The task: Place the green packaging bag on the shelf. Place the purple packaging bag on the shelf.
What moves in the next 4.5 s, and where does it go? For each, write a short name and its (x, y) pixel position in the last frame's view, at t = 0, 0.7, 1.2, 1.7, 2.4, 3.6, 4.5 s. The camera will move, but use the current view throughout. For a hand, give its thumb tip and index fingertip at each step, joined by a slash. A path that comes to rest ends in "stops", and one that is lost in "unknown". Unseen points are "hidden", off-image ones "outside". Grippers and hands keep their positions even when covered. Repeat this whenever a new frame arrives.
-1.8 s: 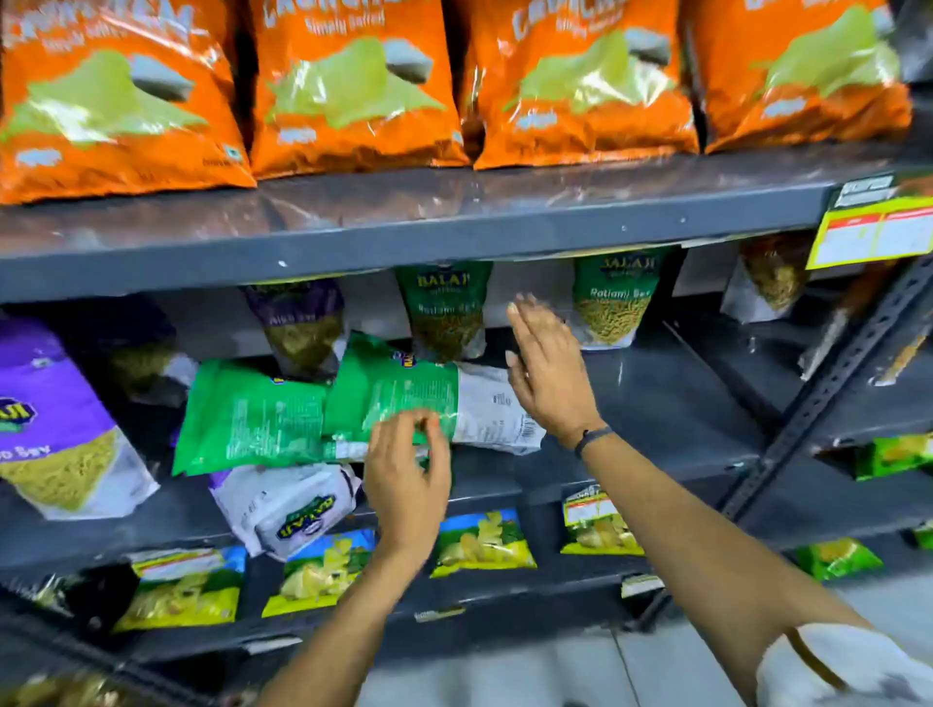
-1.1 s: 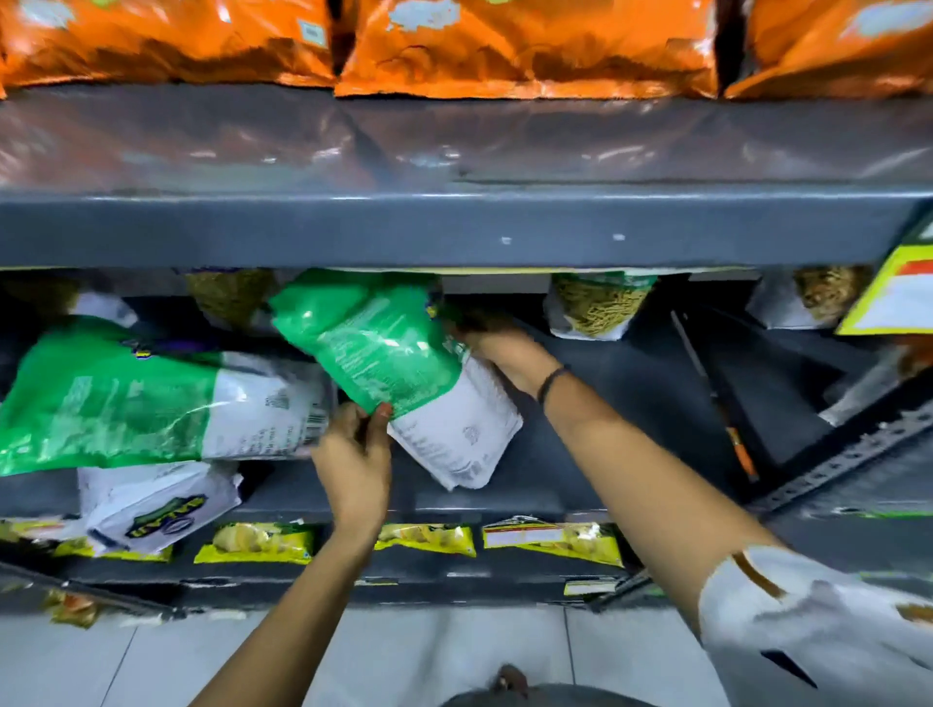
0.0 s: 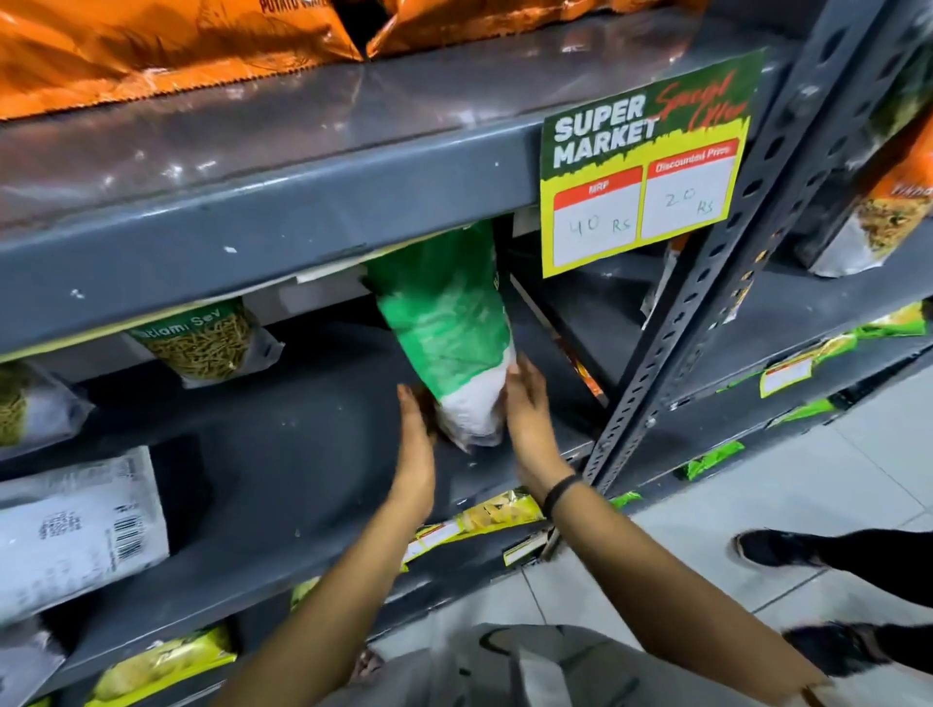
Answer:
green Balaji Ratlami Sev bag: (452, 332) (473, 316) (533, 323) stops
green Balaji Ratlami Sev bag: (70, 532) (70, 532) (70, 532) (14, 558) (214, 394) (162, 413) (162, 413)
purple Balaji Aloo Sev bag: (26, 659) (26, 659) (26, 659) (26, 659) (26, 659) (26, 659) outside
left hand: (402, 383)/(437, 367) (420, 348)/(427, 345) (239, 522)/(245, 521) (102, 542)/(136, 543) (90, 477)/(165, 448) (49, 502)/(113, 470) outside
right hand: (509, 369)/(510, 361) (536, 335)/(516, 331) (330, 403)/(319, 418) outside/(46, 492) (237, 460)/(285, 415) (283, 429)/(291, 425) outside

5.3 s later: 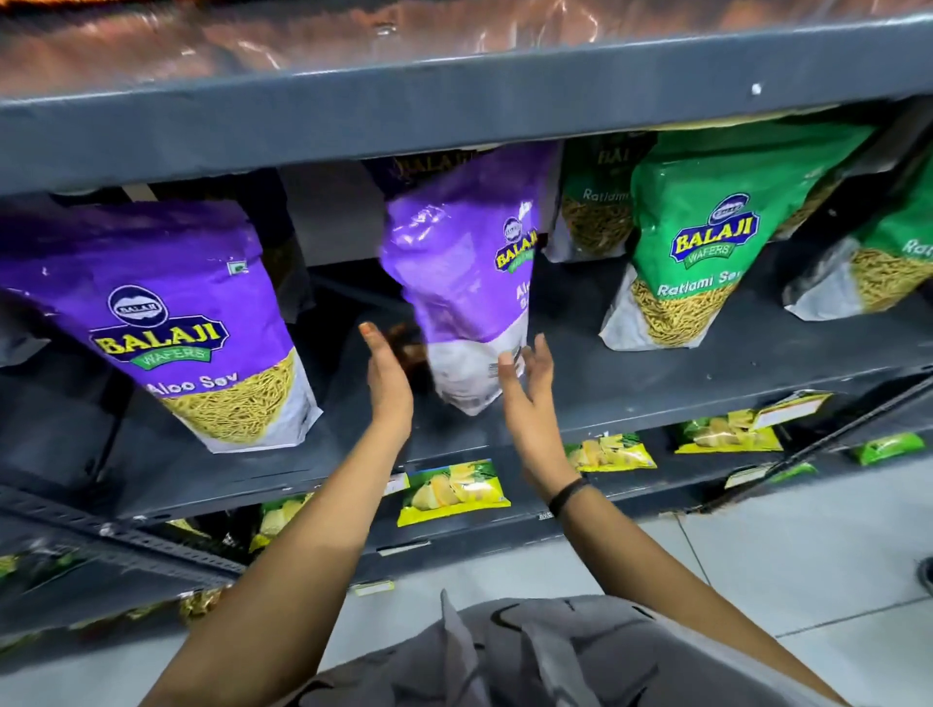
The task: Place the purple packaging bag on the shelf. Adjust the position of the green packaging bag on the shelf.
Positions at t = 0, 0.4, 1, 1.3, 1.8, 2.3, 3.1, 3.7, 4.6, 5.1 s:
green Balaji Ratlami Sev bag: (703, 241) (703, 241) (703, 241) (703, 241) (703, 241) (703, 241) (703, 241) (703, 241) (695, 242) (726, 266)
purple Balaji Aloo Sev bag: (469, 277) (492, 284) (491, 277) (484, 281) (484, 281) (484, 281) (481, 276) (467, 297) (425, 311) (425, 311)
purple Balaji Aloo Sev bag: (175, 328) (175, 328) (175, 328) (175, 328) (204, 328) (205, 330) (171, 332) stops
left hand: (364, 319)/(411, 323) (428, 317)/(463, 319) (418, 323)/(426, 320) (402, 359)/(405, 347) (234, 458)/(174, 403) (247, 446)/(187, 400) (469, 404)/(427, 356) (462, 422)/(418, 370) (669, 352)/(602, 311) (700, 376)/(631, 334)
right hand: (502, 356)/(536, 333) (537, 365)/(540, 350) (542, 337)/(533, 329) (531, 357)/(533, 350) (261, 452)/(311, 388) (259, 441)/(308, 375) (488, 397)/(517, 343) (479, 414)/(516, 347) (684, 347)/(696, 302) (714, 371)/(714, 314)

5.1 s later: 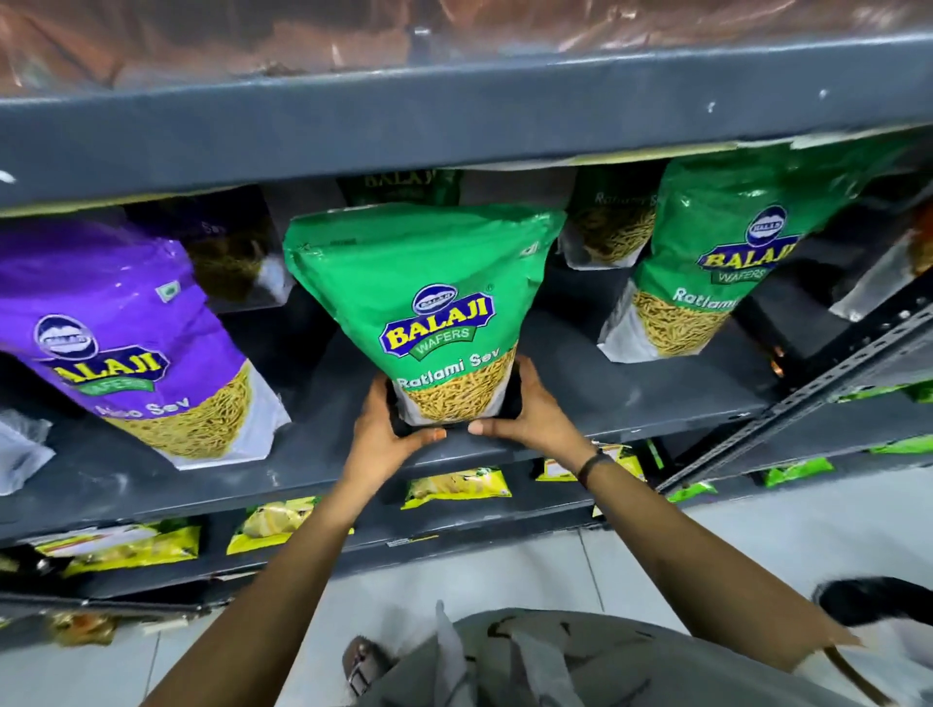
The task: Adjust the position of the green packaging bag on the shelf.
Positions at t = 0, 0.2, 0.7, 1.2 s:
green Balaji Ratlami Sev bag: (722, 255) (722, 255) (669, 261) (687, 272)
left hand: (447, 429)/(405, 374) (437, 454)/(406, 438) (622, 315)/(597, 305) (652, 344)/(628, 328)
right hand: (466, 423)/(497, 355) (578, 381)/(609, 353) (755, 292)/(711, 291) (773, 324)/(753, 319)

